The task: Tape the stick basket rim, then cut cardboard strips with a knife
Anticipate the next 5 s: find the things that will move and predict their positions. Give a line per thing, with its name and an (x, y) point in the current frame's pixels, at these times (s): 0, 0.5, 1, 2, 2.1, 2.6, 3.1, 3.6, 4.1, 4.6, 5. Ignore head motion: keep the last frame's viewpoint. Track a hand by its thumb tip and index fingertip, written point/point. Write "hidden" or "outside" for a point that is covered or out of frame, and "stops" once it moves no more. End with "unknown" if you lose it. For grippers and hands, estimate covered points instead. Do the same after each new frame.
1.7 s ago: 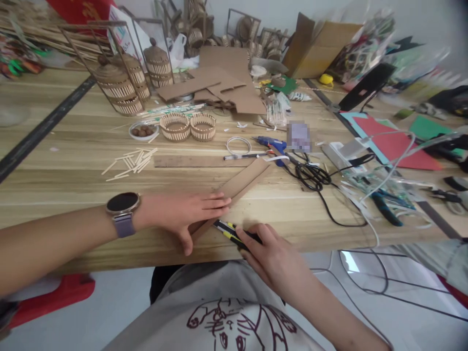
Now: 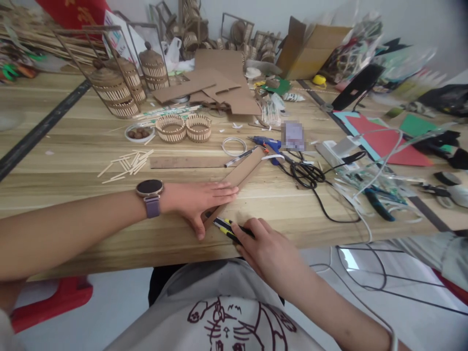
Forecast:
yellow and black utility knife: (230, 230) (231, 235) (227, 237) (265, 243) (275, 231) (271, 216) (260, 211) (243, 188) (259, 185) (261, 174) (253, 182)
thin cardboard strip: hidden hidden hidden hidden hidden (228, 185) (222, 157) (222, 162) (232, 191) (235, 164) (224, 177)
left hand: (204, 241)/(237, 199) (223, 218)/(238, 199) (223, 219)/(237, 199) (210, 204)/(231, 195) (206, 201)/(219, 193) (184, 198)/(189, 203) (182, 175)/(188, 179) (179, 171)/(188, 173) (174, 165)/(187, 170) (204, 168)/(205, 165) (229, 172)/(227, 187)
right hand: (242, 245)/(234, 228) (244, 248)/(234, 232) (239, 251)/(231, 236) (280, 253)/(262, 231) (288, 241)/(271, 217) (286, 222)/(265, 207) (280, 217)/(257, 206) (257, 195)/(243, 185) (249, 197)/(250, 192) (244, 182)/(249, 179) (237, 186)/(241, 185)

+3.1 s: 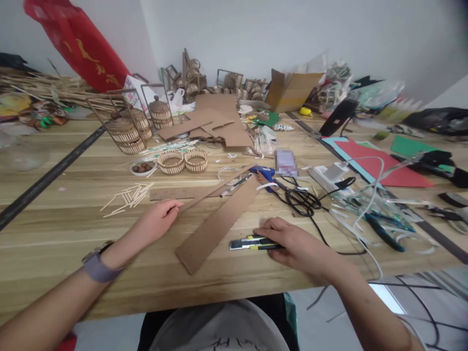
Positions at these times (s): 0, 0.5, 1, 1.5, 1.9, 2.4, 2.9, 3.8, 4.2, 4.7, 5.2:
yellow and black utility knife: (256, 243) (236, 218) (251, 215) (252, 204) (244, 212) (232, 212) (233, 213) (245, 196) (234, 213) (235, 210) (246, 194)
thin cardboard strip: (216, 187) (217, 191) (225, 223) (227, 195) (216, 209) (220, 224) (218, 225) (219, 222) (218, 226) (217, 225) (219, 222)
left hand: (177, 207)/(184, 209) (175, 202)/(184, 203) (170, 198)/(183, 202) (196, 201)/(199, 197) (221, 204)/(220, 218) (225, 214)/(225, 201) (223, 215)/(226, 200) (224, 218)/(231, 201) (224, 211)/(225, 200) (223, 211)/(228, 198) (224, 213)/(230, 201)
right hand: (277, 249)/(252, 236) (250, 226)/(236, 215) (241, 229)/(243, 222) (235, 213)/(242, 210) (229, 218)/(233, 215) (229, 219)/(229, 204) (229, 220)/(230, 204) (240, 203)/(240, 192) (230, 219)/(230, 205) (232, 217)/(232, 202) (242, 200)/(242, 192)

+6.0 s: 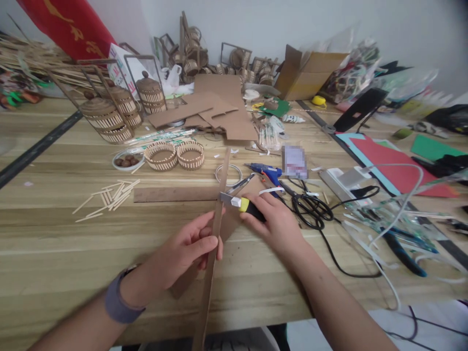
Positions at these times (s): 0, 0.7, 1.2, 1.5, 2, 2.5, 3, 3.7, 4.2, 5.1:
yellow and black utility knife: (246, 206) (239, 213) (237, 217) (239, 214) (241, 211) (254, 196) (237, 217) (244, 208) (245, 207) (255, 196)
right hand: (239, 215)/(239, 202) (236, 219)/(238, 202) (232, 226)/(232, 208) (234, 223)/(234, 204) (236, 220)/(236, 202) (249, 203)/(249, 192) (234, 225)/(233, 206) (239, 215)/(239, 200) (240, 215)/(240, 198) (254, 199)/(254, 187)

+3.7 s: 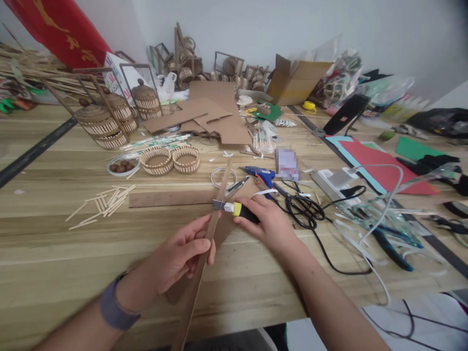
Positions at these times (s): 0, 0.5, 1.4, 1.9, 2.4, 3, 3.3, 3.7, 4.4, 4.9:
yellow and black utility knife: (238, 210) (240, 209) (249, 198) (237, 212) (237, 209) (245, 204) (260, 190) (247, 203) (248, 201) (249, 199)
left hand: (216, 241)/(226, 215) (213, 238)/(224, 215) (212, 243)/(223, 219) (216, 241)/(225, 217) (217, 242)/(225, 216) (211, 239)/(222, 217) (208, 248)/(223, 221) (212, 245)/(221, 214) (211, 247)/(222, 220) (210, 242)/(223, 218)
right hand: (234, 217)/(234, 202) (235, 217)/(235, 200) (247, 201)/(248, 189) (234, 219)/(232, 200) (233, 218)/(232, 200) (239, 210)/(240, 194) (255, 195)/(257, 184) (242, 210)/(240, 195) (242, 208)/(242, 192) (244, 206)/(245, 190)

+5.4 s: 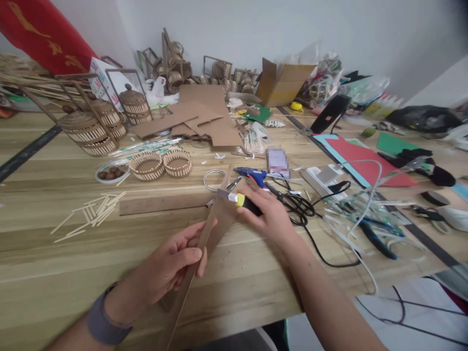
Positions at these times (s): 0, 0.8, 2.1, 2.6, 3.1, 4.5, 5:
yellow and black utility knife: (241, 201) (264, 183) (253, 190) (249, 192) (252, 190) (234, 198) (234, 198)
wide cardboard piece: (221, 222) (221, 222) (211, 244) (197, 255) stops
thin cardboard strip: (199, 251) (198, 251) (141, 196) stops
brown ruler: (178, 202) (178, 202) (178, 202) (188, 204) (191, 171) (207, 242) (198, 245)
clear pen with black grip: (232, 185) (232, 185) (232, 185) (232, 185) (232, 185) (222, 201) (240, 185)
left hand: (205, 250)/(215, 223) (200, 257)/(212, 225) (156, 253)/(182, 230) (174, 205)/(179, 201) (171, 177)/(171, 178) (200, 256)/(207, 236) (198, 255)/(206, 237)
right hand: (238, 206)/(237, 192) (261, 185)/(257, 179) (249, 193)/(250, 195) (245, 196)/(246, 194) (247, 193)/(248, 191) (237, 201)/(233, 194) (245, 189)/(244, 187)

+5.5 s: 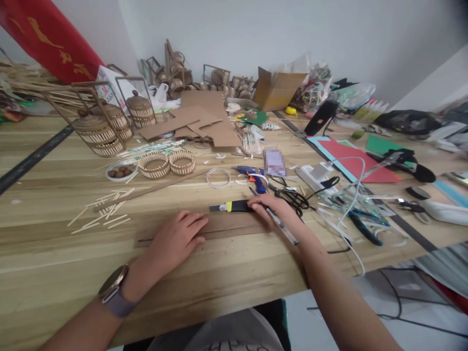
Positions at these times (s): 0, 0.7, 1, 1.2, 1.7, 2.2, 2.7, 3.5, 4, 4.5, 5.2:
brown ruler: (208, 223) (203, 220) (201, 221) (200, 221) stops
clear pen with black grip: (276, 219) (271, 219) (273, 219) (278, 220) (279, 223) (281, 221) (268, 225) (267, 222) (270, 221) stops
left hand: (202, 234)/(208, 221) (196, 231)/(201, 218) (194, 232)/(196, 217) (191, 231)/(195, 219) (185, 238)/(188, 228) (190, 236)/(197, 232) (188, 244)/(192, 234) (186, 235)/(191, 228) (190, 234)/(197, 232) (190, 234)/(199, 231) (190, 238)/(198, 234)
right hand: (252, 204)/(248, 207) (247, 217)/(244, 209) (251, 217)/(248, 211) (255, 217)/(251, 210) (256, 221)/(249, 212) (259, 219)/(254, 212) (252, 228)/(249, 215) (257, 214)/(252, 212) (260, 214)/(255, 211) stops

